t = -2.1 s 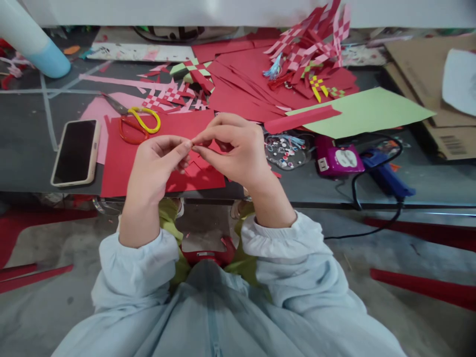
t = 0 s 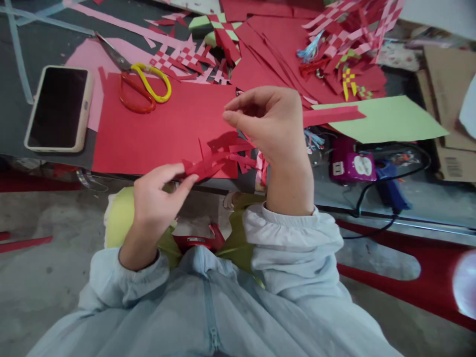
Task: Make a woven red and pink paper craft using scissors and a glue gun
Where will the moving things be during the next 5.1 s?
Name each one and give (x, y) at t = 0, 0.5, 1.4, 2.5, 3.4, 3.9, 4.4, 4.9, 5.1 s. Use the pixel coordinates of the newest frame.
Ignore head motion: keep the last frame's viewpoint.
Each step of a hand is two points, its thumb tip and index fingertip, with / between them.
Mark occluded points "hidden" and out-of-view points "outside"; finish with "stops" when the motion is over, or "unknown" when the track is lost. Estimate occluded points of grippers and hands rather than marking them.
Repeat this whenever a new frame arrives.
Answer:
red woven paper piece: (207, 162) (196, 157) (190, 157) (193, 153) (193, 156) (193, 154) (192, 151) (191, 156) (191, 156)
left hand: (194, 176)/(192, 172) (190, 162)/(184, 152) (186, 179)/(192, 161) (201, 174)/(189, 151) (198, 173)/(192, 149) (203, 176)/(195, 153) (201, 177)/(196, 154) (170, 182)/(179, 167) (176, 191)/(184, 174)
right hand: (221, 116)/(223, 114) (232, 119)/(237, 116) (209, 163)/(205, 165) (214, 164)/(209, 167) (203, 160)/(200, 162) (209, 151)/(208, 152) (205, 157)/(202, 159) (216, 142)/(216, 142) (212, 147)/(211, 148)

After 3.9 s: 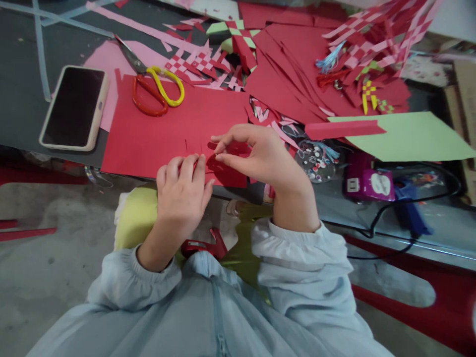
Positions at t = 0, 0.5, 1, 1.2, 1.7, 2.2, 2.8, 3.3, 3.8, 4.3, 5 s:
left hand: (210, 182)/(204, 158) (209, 183)/(205, 159) (177, 186)/(187, 172) (182, 196)/(192, 178) (184, 199)/(191, 175) (187, 201)/(192, 177) (187, 203)/(194, 176) (187, 204)/(195, 177) (187, 203)/(193, 176) (186, 202)/(195, 177) (183, 193)/(194, 180)
right hand: (219, 157)/(218, 159) (215, 163)/(211, 164) (227, 149)/(228, 149) (223, 154)/(222, 155) (199, 168)/(196, 174) (202, 168)/(196, 174) (197, 169)/(197, 179) (196, 168)/(196, 180) (203, 169)/(197, 176) (201, 169)/(194, 175) (230, 147)/(219, 147)

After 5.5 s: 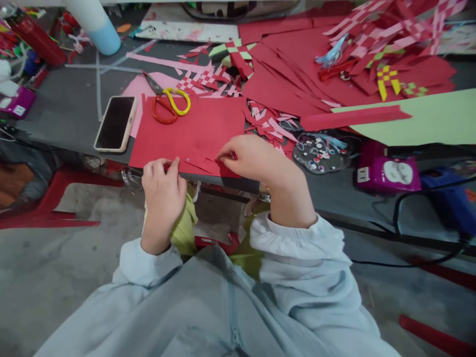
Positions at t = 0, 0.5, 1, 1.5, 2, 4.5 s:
left hand: (179, 175)/(179, 159) (173, 176)/(170, 160) (164, 196)/(164, 184) (149, 196)/(141, 192) (160, 196)/(155, 192) unknown
right hand: (227, 158)/(216, 161) (230, 150)/(222, 154) (249, 239)/(236, 230) (240, 230)/(232, 219) (227, 224)/(221, 213) (216, 227)/(216, 223)

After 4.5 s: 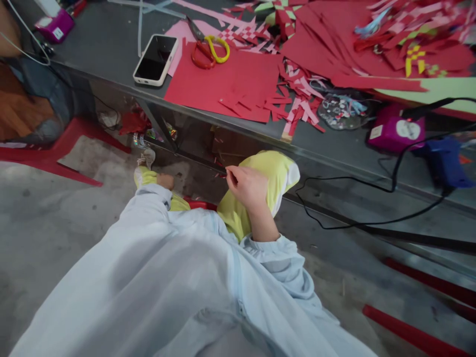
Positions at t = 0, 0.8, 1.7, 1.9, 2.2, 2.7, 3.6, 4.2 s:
blue hot glue gun: (445, 162) (445, 162) (442, 140) (436, 139) (426, 142) (443, 138) outside (315, 104)
right hand: (229, 172)/(227, 172) (224, 169)/(220, 167) (441, 155)/(472, 154) (427, 152)/(461, 154) (415, 150)/(443, 157) (420, 148)/(471, 146) outside (288, 128)/(280, 126)

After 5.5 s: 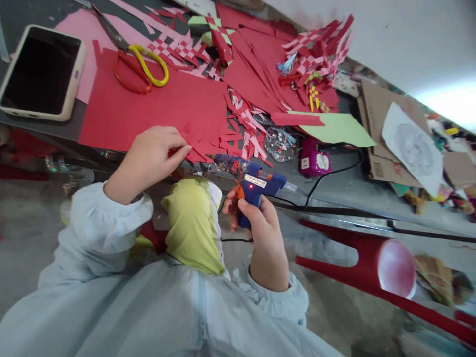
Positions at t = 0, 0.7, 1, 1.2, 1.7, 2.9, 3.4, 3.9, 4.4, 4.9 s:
blue hot glue gun: (254, 183) (233, 180) (233, 180) (233, 179) (233, 180) (232, 177) (241, 183) (310, 103) (297, 71) (311, 74)
left hand: (191, 149)/(186, 156) (190, 149)/(186, 151) (190, 149)/(185, 152) (189, 149)/(186, 152) (188, 148)/(186, 151) (187, 148)/(186, 150) (187, 149)/(185, 152) (180, 165)/(189, 159) (179, 170)/(188, 162) (178, 172)/(190, 164)
right hand: (235, 199)/(230, 201) (218, 197)/(216, 200) (218, 197)/(219, 201) (219, 198)/(220, 203) (219, 200)/(222, 205) (217, 196)/(222, 204) (226, 204)/(229, 210) (272, 128)/(261, 136) (263, 78)/(247, 95) (279, 85)/(260, 98)

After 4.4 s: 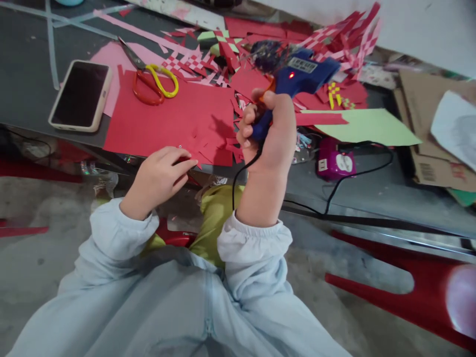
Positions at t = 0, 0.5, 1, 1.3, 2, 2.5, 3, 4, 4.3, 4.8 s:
blue hot glue gun: (295, 72) (308, 75) (300, 78) (296, 78) (295, 77) (295, 79) (293, 78) (289, 79) stops
left hand: (186, 172)/(195, 164) (185, 174)/(197, 166) (184, 173)/(195, 160) (187, 171)/(195, 161) (187, 179)/(197, 167) (188, 178)/(195, 165) (183, 161)/(193, 157) (198, 184)/(201, 159) (198, 189)/(206, 165) (196, 187)/(201, 164)
right hand: (261, 82)/(247, 99) (276, 87)/(260, 101) (275, 84)/(255, 106) (265, 92)/(255, 103) (270, 83)/(253, 104) (276, 80)/(253, 105) (273, 77)/(250, 104) (269, 82)/(248, 106) (263, 87)/(245, 105) (267, 85)/(246, 105)

